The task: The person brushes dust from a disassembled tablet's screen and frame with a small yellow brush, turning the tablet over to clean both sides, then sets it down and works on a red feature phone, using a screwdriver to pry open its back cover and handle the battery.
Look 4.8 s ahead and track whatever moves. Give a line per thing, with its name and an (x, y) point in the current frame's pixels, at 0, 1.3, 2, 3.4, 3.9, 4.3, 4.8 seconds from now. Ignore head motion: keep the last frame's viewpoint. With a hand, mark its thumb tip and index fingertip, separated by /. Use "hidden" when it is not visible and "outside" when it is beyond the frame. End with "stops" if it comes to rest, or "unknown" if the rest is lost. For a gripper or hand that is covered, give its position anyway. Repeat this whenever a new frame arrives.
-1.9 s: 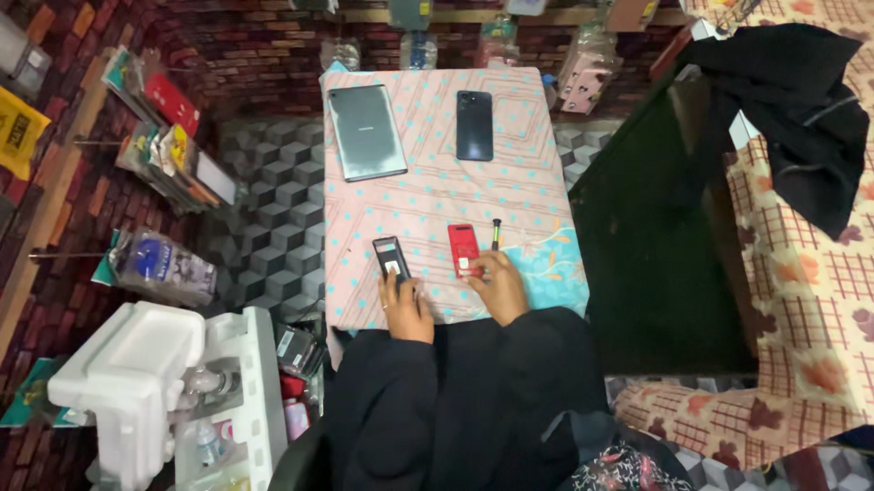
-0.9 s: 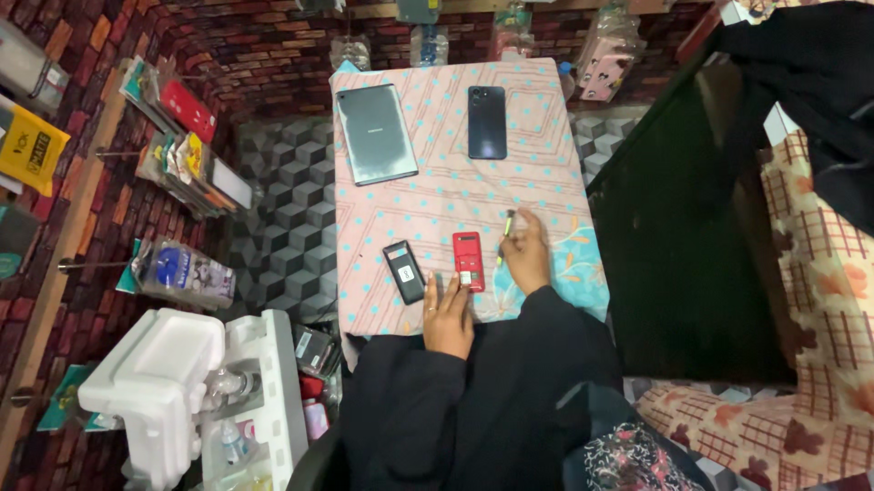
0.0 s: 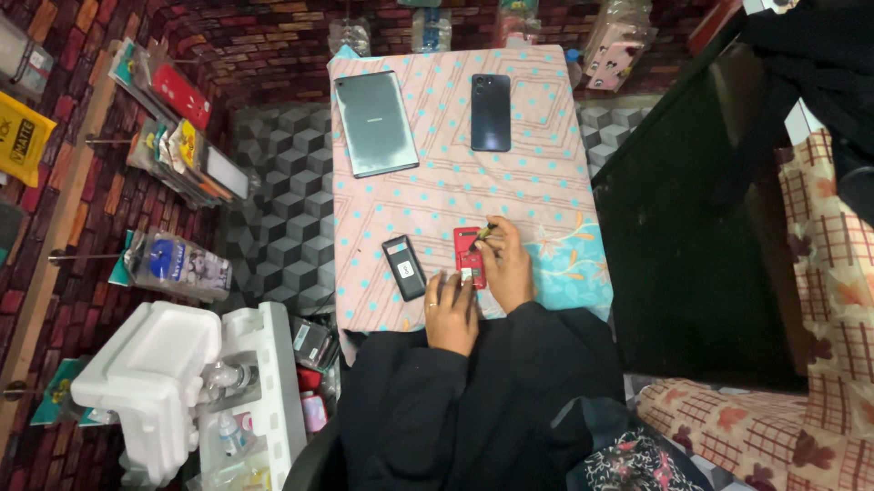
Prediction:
small yellow and black screwdriver: (482, 236) (493, 236) (489, 241) (485, 246) (487, 251) (497, 260) (507, 249)
right hand: (480, 244)/(492, 219) (490, 245)/(501, 223) (488, 251)/(496, 226) (483, 255)/(494, 229) (483, 262)/(493, 234) (491, 271)/(505, 243) (501, 254)/(519, 232)

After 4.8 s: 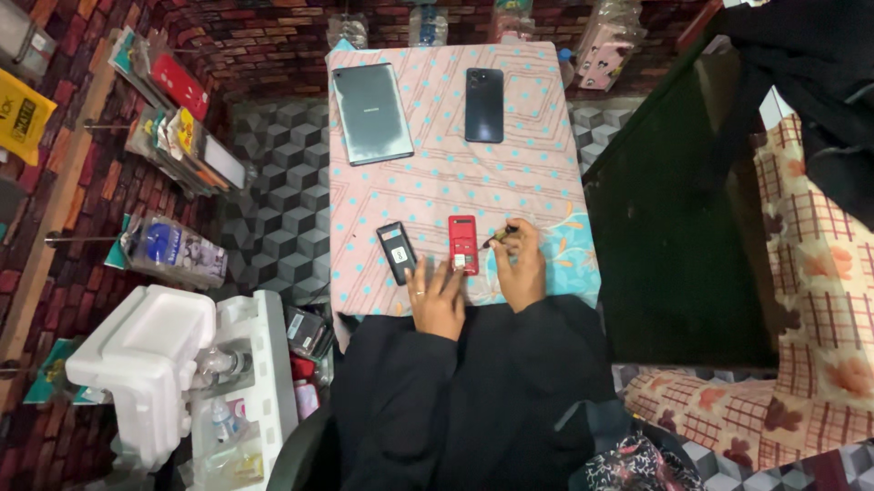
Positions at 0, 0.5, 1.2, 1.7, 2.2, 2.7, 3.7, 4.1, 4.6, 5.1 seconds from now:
small yellow and black screwdriver: (498, 236) (498, 236) (497, 231) (493, 228) (490, 226) (487, 226) (493, 235) (493, 235) (506, 230) (518, 228)
left hand: (457, 294)/(461, 269) (463, 296)/(466, 272) (463, 296)/(466, 272) (465, 296)/(466, 273) (464, 297)/(467, 274) (465, 296)/(466, 272) (471, 290)/(459, 271) (473, 290)/(459, 271) (457, 283)/(451, 261) (449, 283)/(439, 258)
right hand: (493, 243)/(510, 221) (490, 244)/(506, 222) (492, 239)/(511, 215) (487, 236)/(504, 214) (482, 235)/(500, 210) (485, 237)/(496, 215) (481, 242)/(506, 224) (481, 241)/(502, 224) (495, 235)/(526, 218) (507, 233)/(545, 217)

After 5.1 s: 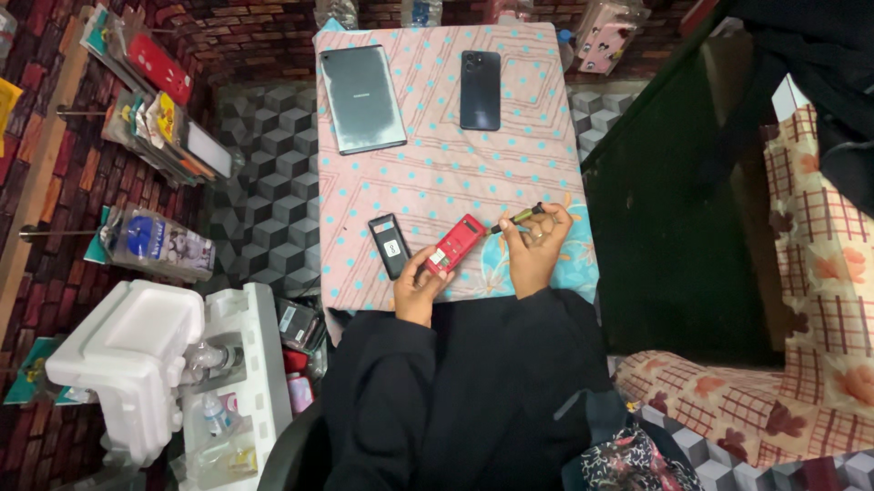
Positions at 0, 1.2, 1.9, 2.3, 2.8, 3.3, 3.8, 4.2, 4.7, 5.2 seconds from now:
red feature phone: (455, 245) (460, 250) (461, 254) (459, 258) (464, 261) stops
small yellow and black screwdriver: (515, 220) (513, 219) (498, 228) (490, 233) (478, 229) (477, 229) (474, 232) (470, 235) stops
left hand: (443, 275)/(434, 249) (447, 278)/(442, 248) (447, 281)/(444, 250) (448, 281)/(445, 251) (455, 283)/(450, 253) (456, 284)/(454, 258) (457, 285)/(455, 262) (462, 285)/(450, 256) stops
right hand: (504, 225)/(542, 208) (498, 229)/(536, 210) (478, 238)/(513, 223) (474, 239)/(504, 224) (472, 240)/(491, 221) (470, 239)/(491, 218) (467, 240)/(488, 219) (457, 241)/(482, 221) (466, 244)/(476, 221) (463, 243)/(474, 217)

